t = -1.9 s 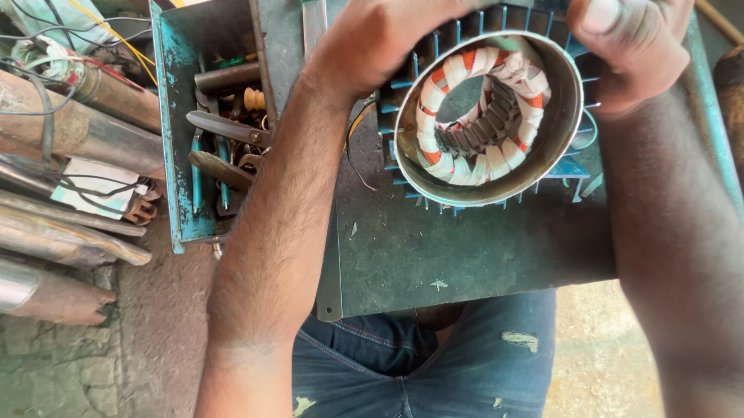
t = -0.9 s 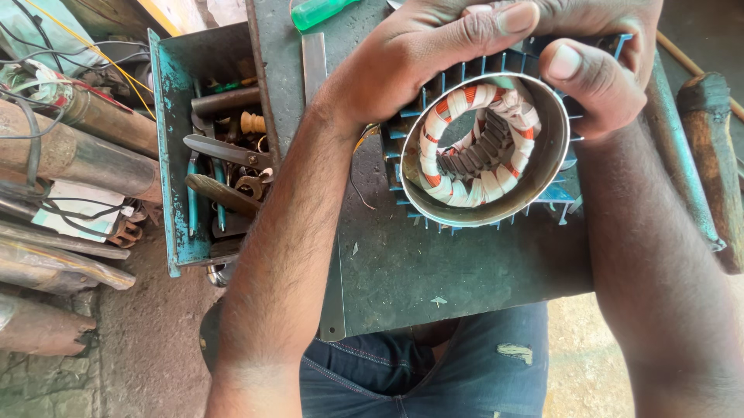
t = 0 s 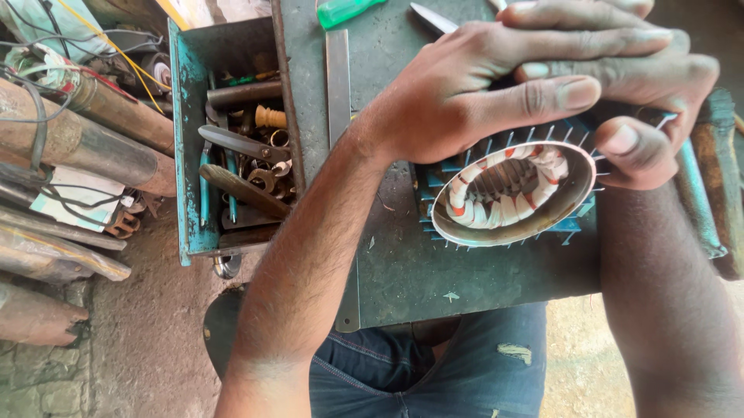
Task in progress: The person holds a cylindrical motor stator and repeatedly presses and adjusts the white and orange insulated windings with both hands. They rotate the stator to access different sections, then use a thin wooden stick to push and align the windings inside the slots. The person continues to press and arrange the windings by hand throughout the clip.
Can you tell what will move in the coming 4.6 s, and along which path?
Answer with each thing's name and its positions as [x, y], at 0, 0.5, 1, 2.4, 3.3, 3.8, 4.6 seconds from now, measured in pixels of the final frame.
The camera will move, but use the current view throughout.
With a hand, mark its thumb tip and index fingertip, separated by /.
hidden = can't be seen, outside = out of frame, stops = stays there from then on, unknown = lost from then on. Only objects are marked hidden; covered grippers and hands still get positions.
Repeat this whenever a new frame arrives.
left hand: [575, 105]/[620, 57] [579, 115]/[624, 65] [576, 121]/[622, 69] [583, 131]/[627, 74] [586, 134]/[631, 72] [583, 141]/[627, 74] [586, 116]/[630, 61]
right hand: [600, 137]/[541, 61] [600, 147]/[543, 69] [598, 151]/[543, 69] [593, 160]/[544, 79] [592, 164]/[540, 83] [597, 164]/[539, 84] [593, 141]/[533, 74]

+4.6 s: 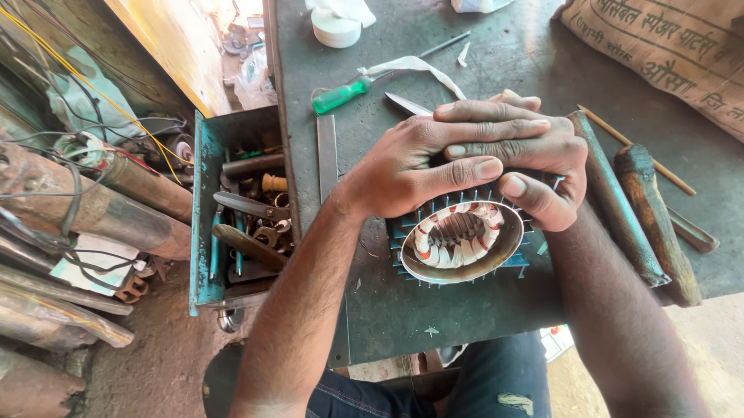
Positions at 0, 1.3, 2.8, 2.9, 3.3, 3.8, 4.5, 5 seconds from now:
finned motor stator with white and orange windings: [459, 230] [454, 196] [467, 209] [461, 206] [457, 206] [460, 204] [465, 207] [468, 210]
left hand: [495, 176]/[527, 137] [461, 115]/[504, 92] [472, 133]/[520, 107] [465, 128]/[514, 108] [457, 124]/[505, 102] [463, 122]/[511, 104] [473, 125]/[518, 106] [476, 133]/[523, 111]
right hand: [504, 193]/[459, 148] [486, 131]/[453, 114] [507, 155]/[464, 141] [504, 149]/[460, 140] [497, 148]/[453, 129] [502, 148]/[453, 132] [505, 150]/[462, 132] [510, 160]/[465, 140]

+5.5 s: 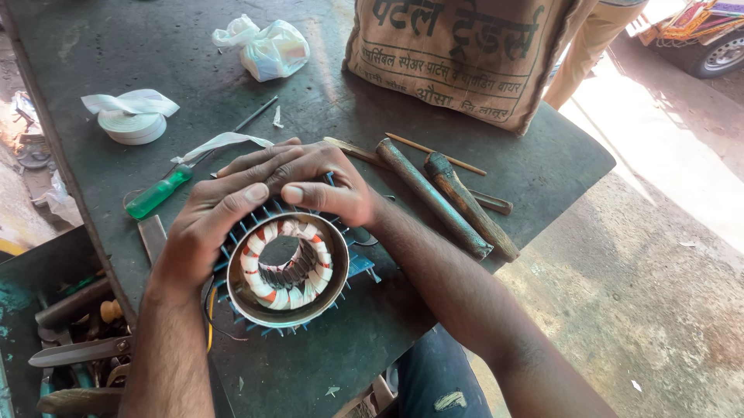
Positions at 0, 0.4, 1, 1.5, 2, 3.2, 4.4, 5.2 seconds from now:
finned motor stator with white and orange windings: [286, 262] [288, 265] [283, 277] [273, 264] [273, 281] [273, 284] [273, 270] [274, 268]
left hand: [254, 189]/[295, 159] [256, 193]/[296, 160] [255, 210]/[294, 170] [235, 194]/[278, 163] [247, 213]/[288, 179] [248, 214]/[288, 180] [242, 196]/[280, 166] [243, 194]/[278, 161]
right hand: [292, 199]/[261, 195] [297, 205]/[258, 197] [297, 223]/[258, 215] [272, 199]/[237, 193] [283, 227]/[240, 212] [279, 230]/[237, 212] [270, 215]/[228, 203] [270, 213]/[232, 200]

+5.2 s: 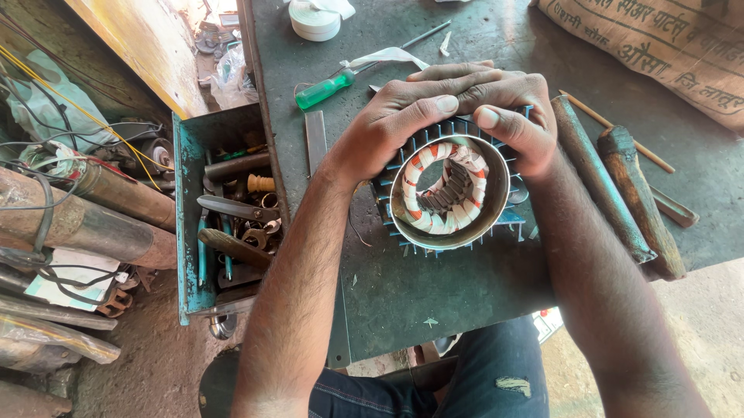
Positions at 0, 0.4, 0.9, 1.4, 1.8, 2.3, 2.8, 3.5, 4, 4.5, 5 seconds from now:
finned motor stator with white and orange windings: [448, 186] [449, 186] [449, 187] [452, 190] [457, 202] [456, 203] [455, 196] [448, 176] stops
left hand: [446, 105]/[485, 82] [445, 104]/[487, 85] [447, 104]/[487, 85] [455, 111]/[495, 98] [469, 131]/[508, 102] [469, 133]/[508, 102] [463, 119]/[503, 102] [440, 93]/[482, 79] [442, 96]/[486, 82] stops
right hand: [482, 127]/[437, 107] [485, 126]/[435, 102] [486, 126]/[435, 103] [492, 136]/[446, 115] [499, 163]/[451, 130] [496, 162]/[449, 129] [497, 141]/[449, 121] [483, 108]/[439, 95] stops

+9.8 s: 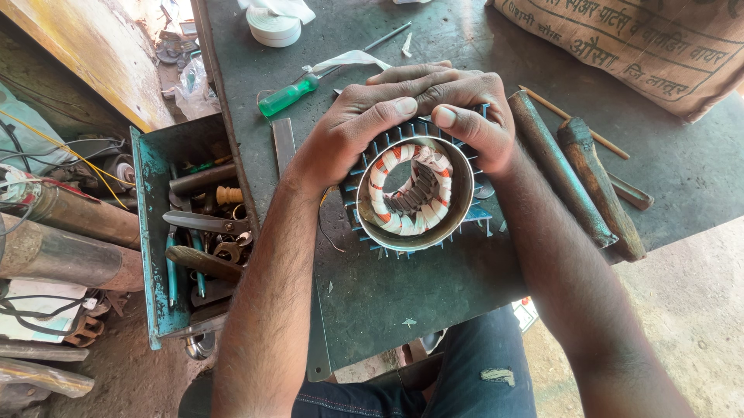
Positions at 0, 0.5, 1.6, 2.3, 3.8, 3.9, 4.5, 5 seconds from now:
finned motor stator with white and orange windings: [413, 187] [414, 187] [418, 202] [406, 175] [411, 200] stops
left hand: [403, 108]/[443, 85] [402, 108]/[444, 88] [419, 123]/[456, 102] [389, 93]/[430, 80] [408, 124]/[449, 108] [408, 125]/[449, 109] [410, 125]/[448, 109] [409, 125]/[447, 103]
right hand: [439, 124]/[395, 108] [441, 126]/[398, 112] [451, 146]/[404, 124] [429, 101]/[394, 96] [439, 152]/[392, 126] stops

